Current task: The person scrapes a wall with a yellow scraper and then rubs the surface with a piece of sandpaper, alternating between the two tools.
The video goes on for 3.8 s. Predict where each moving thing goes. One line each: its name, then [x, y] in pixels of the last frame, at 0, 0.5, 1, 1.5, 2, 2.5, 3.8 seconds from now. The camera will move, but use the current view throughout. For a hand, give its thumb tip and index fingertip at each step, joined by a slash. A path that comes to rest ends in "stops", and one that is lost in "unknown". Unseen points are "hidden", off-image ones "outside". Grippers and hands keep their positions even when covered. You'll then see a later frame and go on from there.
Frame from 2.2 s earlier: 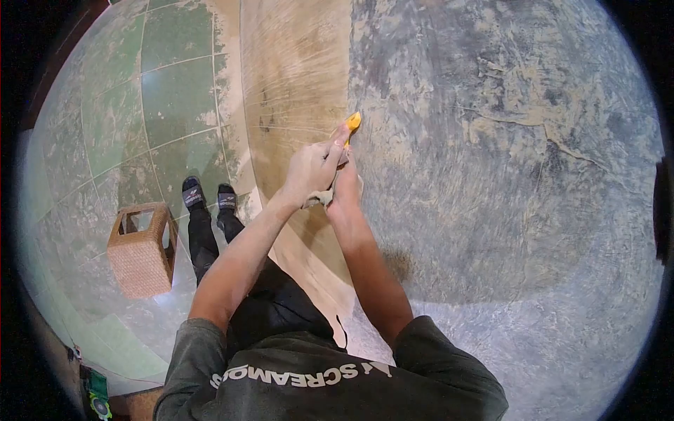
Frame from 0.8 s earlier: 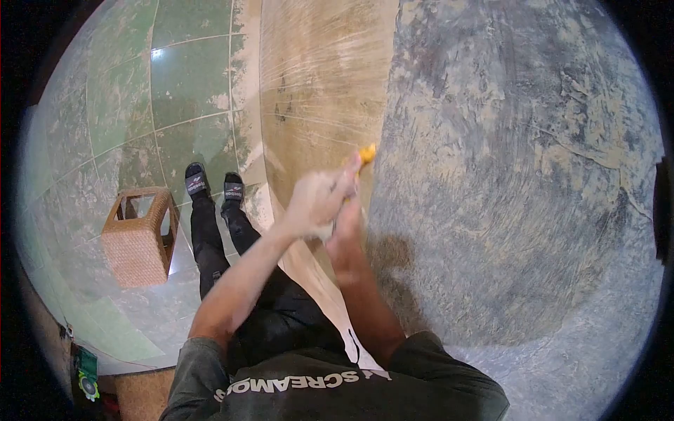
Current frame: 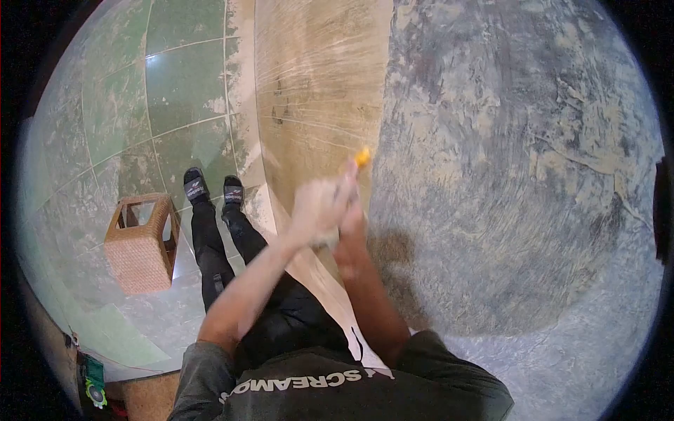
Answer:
yellow scraper: [361, 160] [375, 180] [345, 149] [351, 199] [351, 197] [347, 197] [355, 205]
left hand: [352, 188]/[353, 185] [373, 196]/[373, 187] [337, 169]/[344, 150] [340, 223]/[350, 205] [342, 213]/[350, 197] [337, 211]/[346, 195] [346, 217]/[355, 203]
right hand: [352, 187]/[339, 179] [366, 195]/[352, 188] [338, 169]/[322, 170] [337, 223]/[329, 224] [341, 217]/[329, 211] [341, 216]/[324, 209] [343, 224]/[334, 219]

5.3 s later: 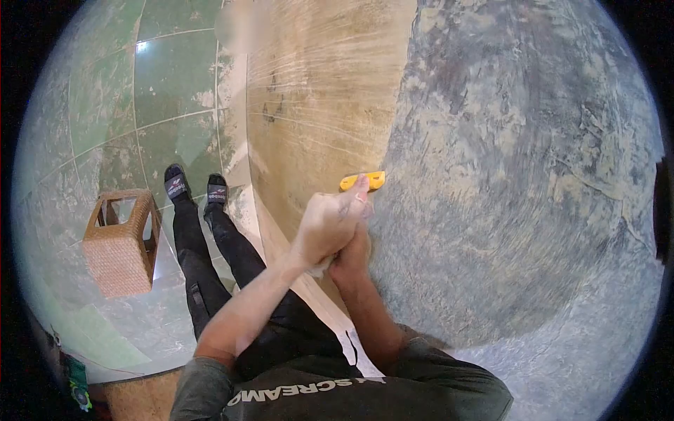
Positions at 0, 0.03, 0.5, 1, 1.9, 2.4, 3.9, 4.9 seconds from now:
yellow scraper: [362, 184] [363, 182] [352, 163] [280, 224] [284, 236] [292, 223] [289, 239] hidden
folded piece of sandpaper: hidden hidden hidden [335, 173] [418, 165] [425, 114] [428, 156] [429, 106]
left hand: [372, 192]/[360, 203] [374, 187]/[358, 196] [356, 167]/[351, 184] [362, 160]/[342, 162] [443, 225]/[434, 170] [453, 169]/[440, 115] [461, 224]/[444, 156] [464, 161]/[440, 102]
right hand: [353, 203]/[341, 192] [355, 195]/[343, 184] [348, 187]/[328, 180] [280, 243]/[269, 242] [283, 251]/[274, 250] [280, 251]/[272, 250] [288, 248]/[272, 253] [300, 241]/[276, 245]

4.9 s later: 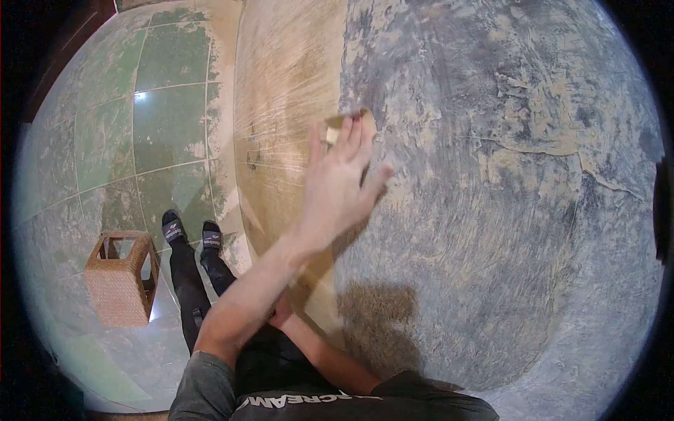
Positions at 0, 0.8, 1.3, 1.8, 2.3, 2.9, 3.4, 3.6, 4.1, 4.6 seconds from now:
yellow scraper: hidden [273, 274] [268, 272] [270, 272] [272, 273] [275, 280] [278, 278] [279, 278] [289, 274] hidden
folded piece of sandpaper: [350, 127] [359, 157] [352, 143] [345, 118] [350, 147] [362, 223] [355, 124] [398, 260] [411, 191] [395, 77]
left hand: [392, 171]/[363, 122] [404, 206]/[368, 147] [389, 197]/[366, 140] [382, 166]/[358, 118] [388, 203]/[367, 152] [394, 271]/[390, 226] [394, 188]/[377, 147] [416, 314]/[421, 273] [429, 241]/[423, 194] [448, 143]/[421, 99]
right hand: [281, 277]/[259, 281] [279, 277]/[258, 281] [278, 273]/[257, 280] [273, 278]/[255, 280] [269, 284]/[260, 284] [278, 284]/[270, 291] [278, 285]/[270, 287] [282, 288]/[274, 288] [292, 285]/[279, 279] [275, 297]/[271, 279]

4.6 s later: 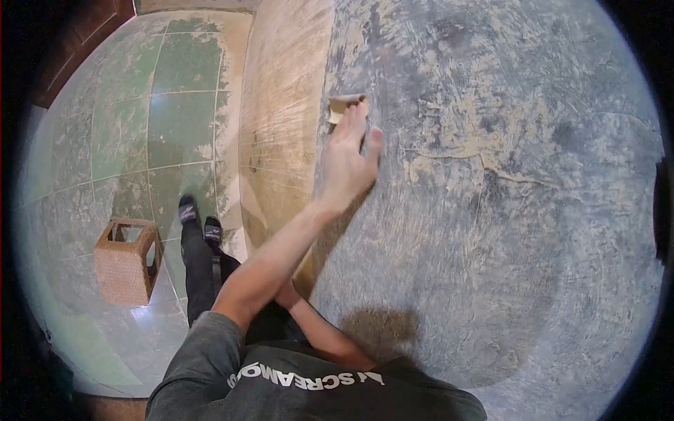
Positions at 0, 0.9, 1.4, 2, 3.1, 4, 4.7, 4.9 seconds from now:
yellow scraper: hidden hidden [269, 230] [274, 218] [280, 234] [286, 224] [287, 245] [282, 248]
folded piece of sandpaper: [347, 107] [328, 91] [352, 126] [324, 100] [356, 110] [367, 133] stops
left hand: [383, 154]/[368, 122] [357, 115]/[341, 90] [358, 166]/[360, 135] [348, 138]/[355, 114] [374, 145]/[370, 114] [390, 179]/[377, 136] [385, 163]/[374, 133] [383, 157]/[375, 132]
right hand: [263, 278]/[262, 264] [264, 244]/[259, 245] [268, 238]/[260, 241] [273, 224]/[265, 238] [277, 249]/[269, 249] [267, 261]/[269, 244] [294, 229]/[283, 243] [287, 228]/[275, 241]

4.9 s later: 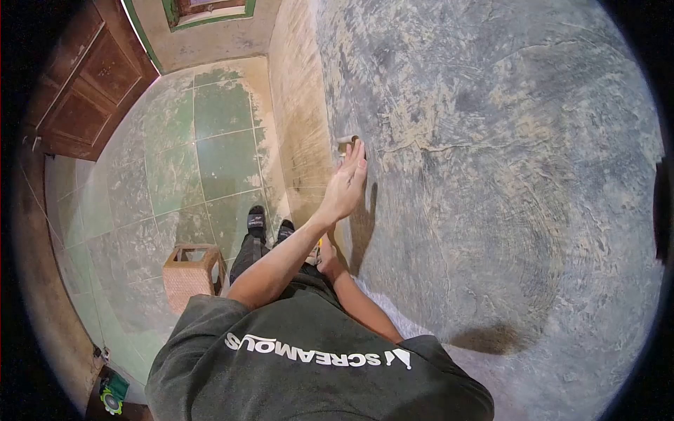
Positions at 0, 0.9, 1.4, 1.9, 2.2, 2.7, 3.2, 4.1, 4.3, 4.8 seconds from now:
yellow scraper: [320, 243] [321, 226] [321, 217] [321, 216] [321, 212] [319, 213] [317, 215] [329, 224] [327, 223] [320, 219]
folded piece of sandpaper: [349, 145] [342, 136] [347, 146] [346, 143] [347, 143] [341, 128] [350, 140] [346, 143] [348, 168] [352, 169]
left hand: [359, 159]/[357, 143] [364, 159]/[357, 136] [365, 164]/[358, 142] [367, 162]/[359, 139] [364, 163]/[357, 142] [360, 153]/[352, 132] [359, 163]/[360, 141] [346, 141]/[341, 140] [347, 166]/[339, 159] [353, 158]/[332, 163]
right hand: [322, 227]/[314, 238] [321, 225]/[311, 235] [310, 239]/[312, 224] [319, 229]/[318, 221] [313, 225]/[314, 214] [319, 228]/[315, 231] [312, 229]/[313, 221] [324, 222]/[321, 238] [324, 230]/[315, 236] [308, 235]/[306, 232]

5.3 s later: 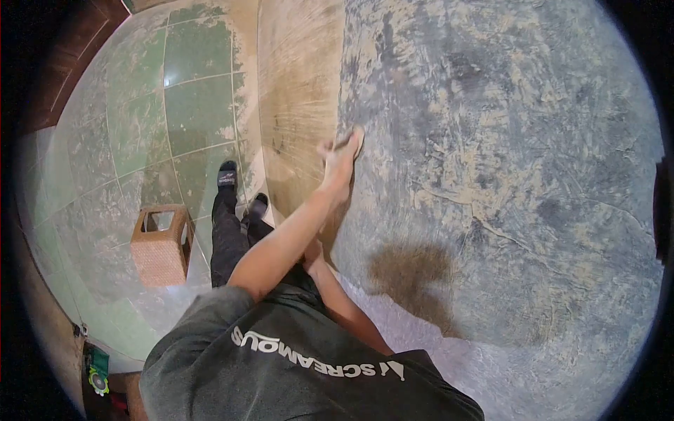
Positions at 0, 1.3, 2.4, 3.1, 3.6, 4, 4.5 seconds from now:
yellow scraper: hidden [304, 193] hidden hidden [288, 204] hidden hidden
folded piece of sandpaper: [351, 140] [336, 80] [343, 98] [345, 111] [337, 76] [343, 111] [341, 83]
left hand: [359, 145]/[334, 149] [345, 75]/[318, 87] [344, 98]/[322, 94] [346, 98]/[325, 95] [344, 72]/[323, 75] [347, 97]/[322, 97] [346, 84]/[325, 90]
right hand: [297, 237]/[292, 233] [305, 198]/[297, 213] [277, 215]/[267, 223] [283, 210]/[274, 216] [285, 209]/[276, 222] [286, 205]/[274, 215] [288, 206]/[276, 214]

